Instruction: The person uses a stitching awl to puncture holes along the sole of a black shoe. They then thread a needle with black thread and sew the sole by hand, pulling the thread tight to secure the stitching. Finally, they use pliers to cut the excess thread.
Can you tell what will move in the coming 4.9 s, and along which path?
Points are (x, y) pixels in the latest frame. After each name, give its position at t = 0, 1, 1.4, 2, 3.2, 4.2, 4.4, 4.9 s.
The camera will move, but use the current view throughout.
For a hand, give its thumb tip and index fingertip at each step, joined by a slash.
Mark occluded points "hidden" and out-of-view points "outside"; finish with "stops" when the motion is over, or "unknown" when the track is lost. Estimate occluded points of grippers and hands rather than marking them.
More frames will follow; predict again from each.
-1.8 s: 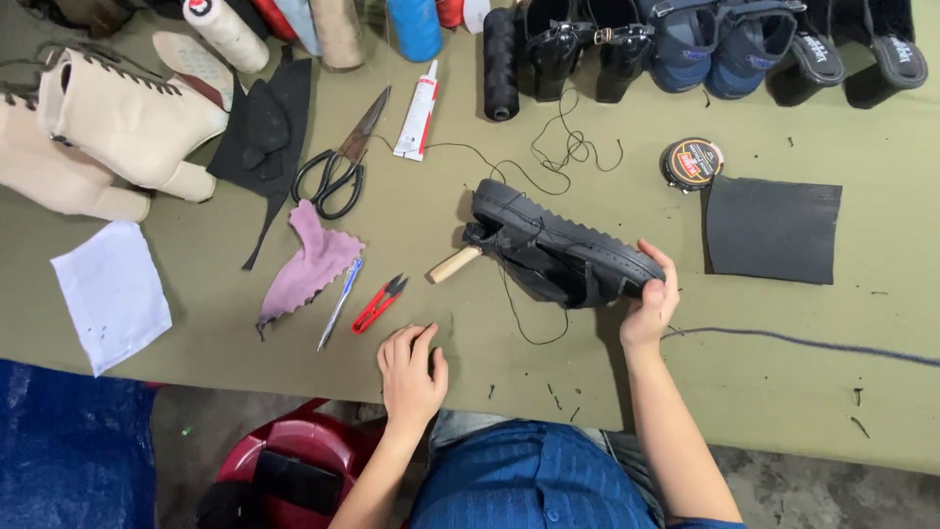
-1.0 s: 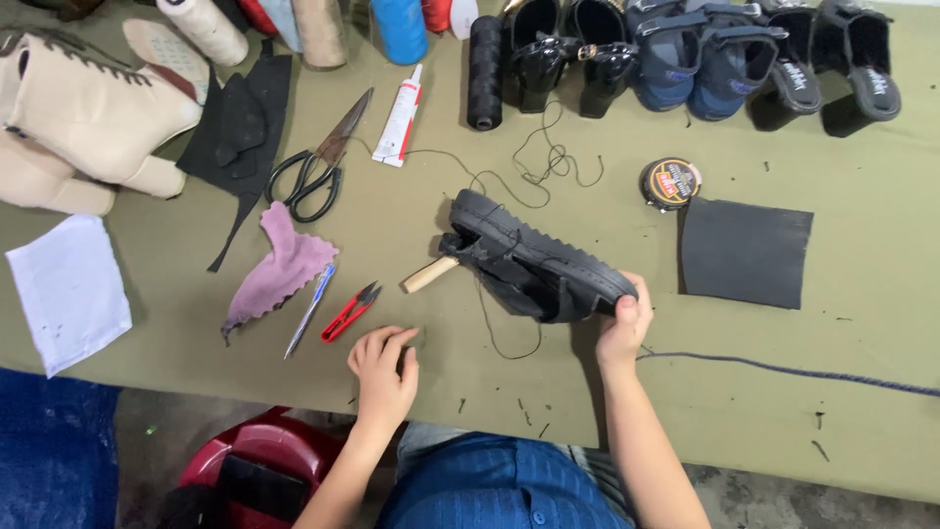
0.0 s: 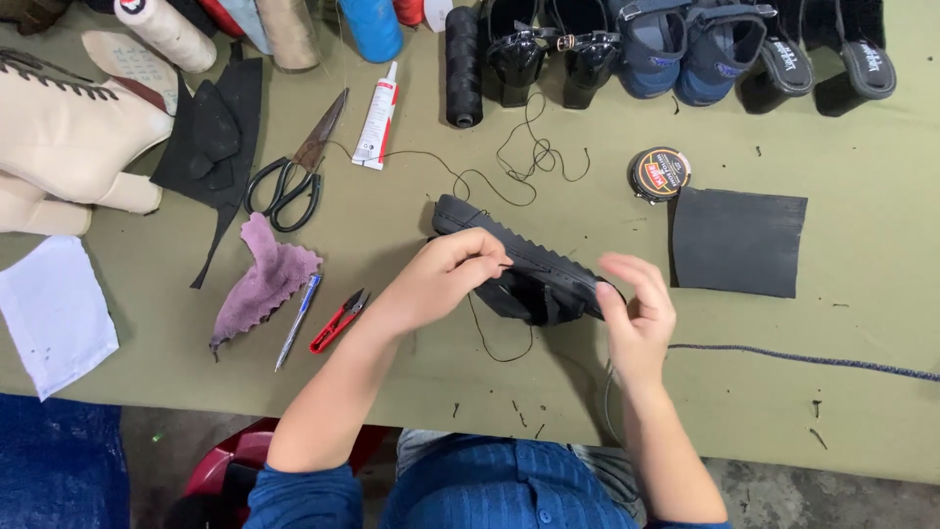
black sewing thread: (507, 264) (564, 251) (588, 246) (609, 242) (563, 217) (463, 181) stops
left hand: (495, 265)/(503, 277) (563, 267)/(565, 260) (568, 265)/(568, 263) (577, 259)/(577, 261) (485, 192)/(493, 181) (297, 183)/(296, 180) (319, 181)/(309, 179) (302, 127)/(300, 128)
right hand: (599, 283)/(602, 262) (562, 243)/(564, 234) (600, 221)/(602, 216) (660, 201)/(656, 158) (559, 250)/(568, 258) (632, 280)/(627, 286) (635, 282)/(627, 286) (654, 296)/(646, 300)

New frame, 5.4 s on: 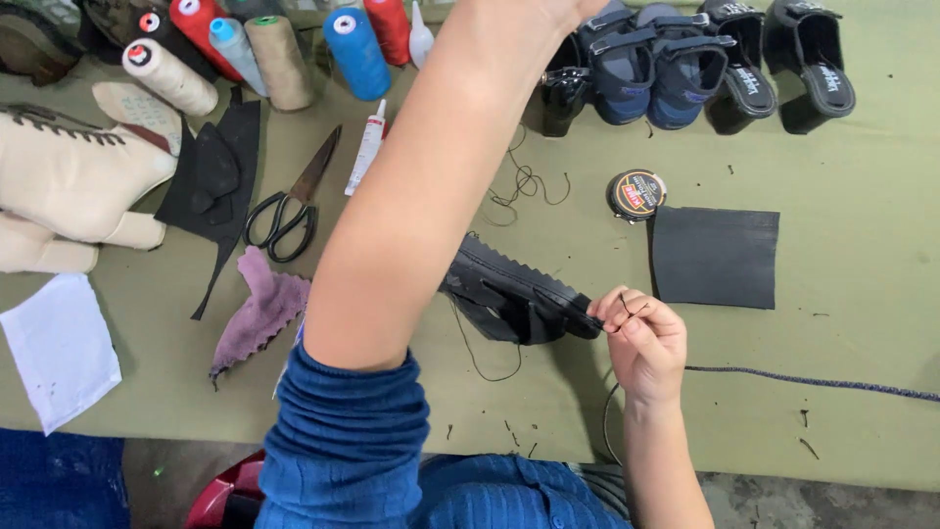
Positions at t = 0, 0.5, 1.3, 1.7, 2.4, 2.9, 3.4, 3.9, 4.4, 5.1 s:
black sewing thread: (617, 306) (564, 231) (531, 188) (543, 192) (555, 205) (542, 203) (552, 217) (544, 212) (554, 220) (556, 221)
left hand: (497, 27)/(504, 3) (521, 187)/(525, 185) (522, 192)/(522, 183) (531, 201)/(531, 195) (544, 212)/(542, 212) (536, 204)/(533, 203) (541, 215)/(536, 209) (531, 213)/(530, 213) (547, 225)/(544, 203) (550, 239)/(558, 227)
right hand: (626, 318)/(618, 326) (593, 229)/(589, 230) (531, 194)/(529, 194) (547, 196)/(547, 197) (566, 177)/(559, 189) (553, 224)/(552, 217) (529, 239)/(537, 235) (536, 221)/(542, 225) (537, 229)/(549, 240) (550, 229)/(557, 234)

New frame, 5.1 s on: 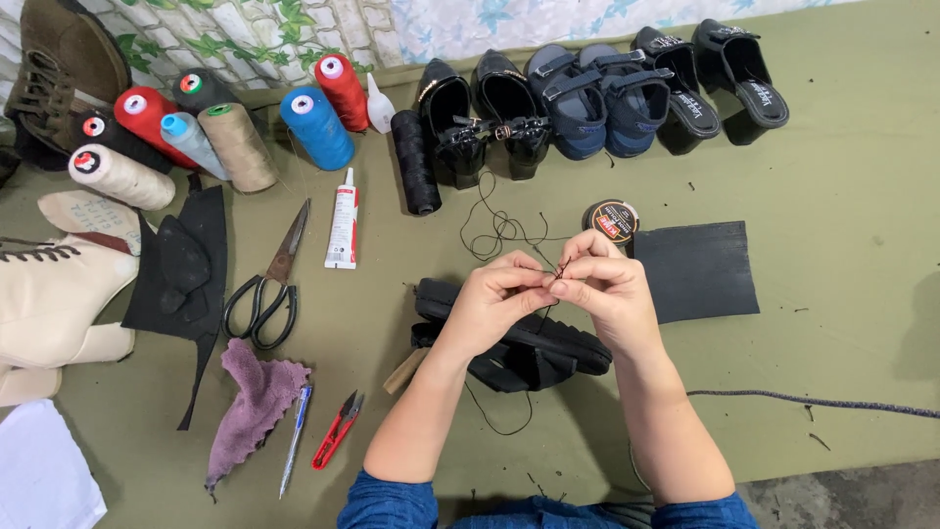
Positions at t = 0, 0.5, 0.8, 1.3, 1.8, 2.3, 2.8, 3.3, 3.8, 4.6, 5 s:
black sewing thread: (555, 275) (554, 274) (549, 277) (545, 272) (546, 276) (542, 276) (538, 275) (543, 277) (561, 304) (552, 303) (548, 303)
left hand: (553, 294)/(558, 281) (552, 298)/(553, 284) (557, 305)/(555, 290) (549, 290)/(541, 285) (549, 291)/(540, 290) (548, 285)/(540, 289) (546, 282)/(539, 284) (460, 214)/(467, 217) (534, 306)/(537, 307) (539, 325)/(544, 322) (548, 330)/(546, 333)
right hand: (550, 284)/(557, 286) (549, 288)/(556, 286) (547, 291)/(553, 292) (569, 273)/(549, 257) (556, 293)/(545, 295) (550, 297)/(544, 300) (537, 328)/(544, 319) (551, 324)/(557, 325) (573, 288)/(580, 296) (555, 293)/(561, 297) (547, 298)/(547, 300)

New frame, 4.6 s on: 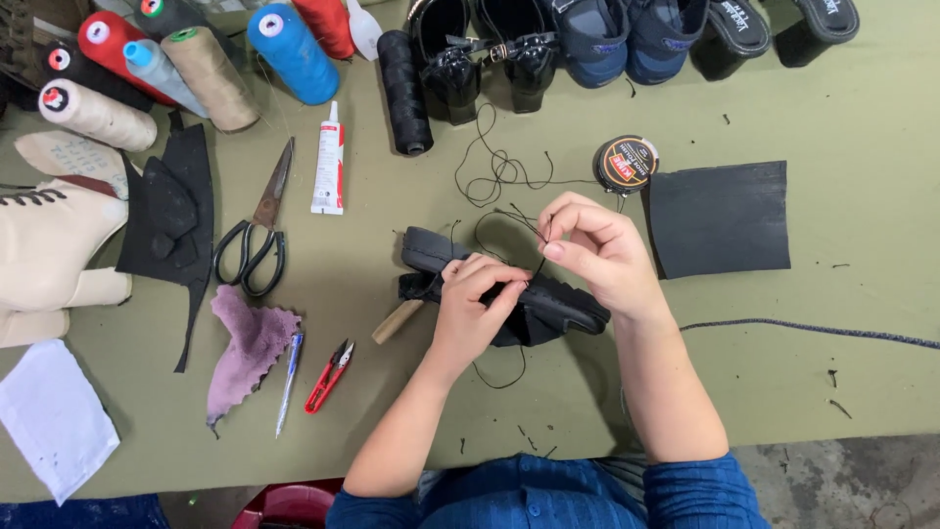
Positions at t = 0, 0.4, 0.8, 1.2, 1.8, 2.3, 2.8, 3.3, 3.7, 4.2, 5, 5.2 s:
black sewing thread: (539, 259) (533, 259) (535, 271) (530, 277) (537, 282) (537, 284) (542, 282) (543, 284) (542, 293) (532, 290) (527, 281) (522, 271)
left hand: (525, 283)/(531, 280) (534, 289)/(532, 292) (534, 285)/(533, 287) (536, 283)/(531, 290) (538, 287)/(534, 287) (538, 289)/(537, 287) (541, 291)/(540, 289) (536, 286)/(536, 286) (535, 294)/(535, 295) (530, 297)/(533, 296) (524, 278)/(524, 278) (497, 268)/(499, 270)
right hand: (540, 249)/(548, 253) (528, 254)/(530, 256) (572, 255)/(574, 246) (538, 284)/(532, 282) (550, 282)/(559, 289) (548, 284)/(561, 294) (554, 282)/(565, 292) (551, 283)/(565, 295) (555, 290)/(561, 309) (529, 304)/(518, 297) (527, 296)/(529, 291) (530, 286)/(533, 286)

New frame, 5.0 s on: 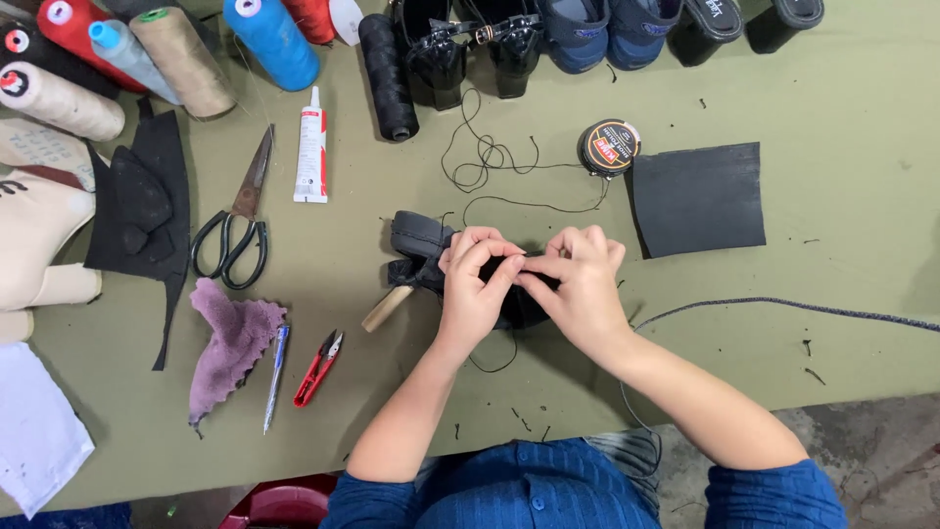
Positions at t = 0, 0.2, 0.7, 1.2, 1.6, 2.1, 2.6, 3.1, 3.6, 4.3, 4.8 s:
left hand: (519, 257)/(519, 257) (492, 247)/(494, 249) (519, 280)/(524, 276) (503, 267)/(504, 255) (508, 274)/(513, 274) (509, 265)/(514, 272) (485, 255)/(499, 248) (483, 243)/(493, 246) (496, 251)/(505, 255) (517, 268)/(503, 254) (515, 264)/(525, 261)
right hand: (522, 276)/(524, 271) (525, 265)/(527, 266) (528, 270)/(529, 279) (519, 270)/(521, 273) (523, 267)/(525, 274) (515, 278)/(518, 258) (525, 262)/(527, 264) (527, 260)/(530, 262) (518, 259)/(519, 245) (524, 254)/(520, 263) (533, 249)/(531, 243)

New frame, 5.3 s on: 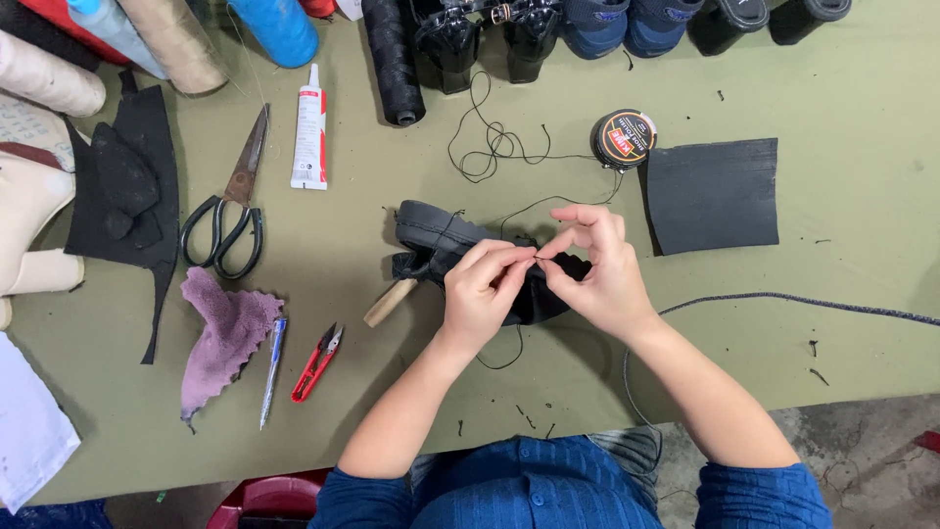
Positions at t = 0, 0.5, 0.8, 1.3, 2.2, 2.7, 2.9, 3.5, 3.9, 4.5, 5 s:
black sewing thread: (536, 257) (535, 260) (531, 262) (528, 263) (530, 261) (517, 271) (509, 274) (503, 275) (538, 251) (518, 243) (525, 243)
left hand: (525, 256)/(533, 255) (527, 267)/(533, 264) (524, 263)/(530, 263) (520, 261)/(525, 259) (519, 260)/(526, 258) (497, 242)/(502, 234) (488, 236)/(488, 223) (477, 229)/(469, 220) (499, 223)/(516, 213) (496, 220)/(521, 221) (495, 271)/(498, 270)
right hand: (545, 264)/(553, 219) (544, 259)/(544, 255) (539, 260)/(539, 265) (532, 270)/(537, 269) (542, 260)/(551, 262) (548, 283)/(555, 296) (540, 298)/(548, 309) (533, 304)/(544, 317) (582, 236)/(585, 253) (520, 258)/(522, 263) (532, 227)/(532, 243)

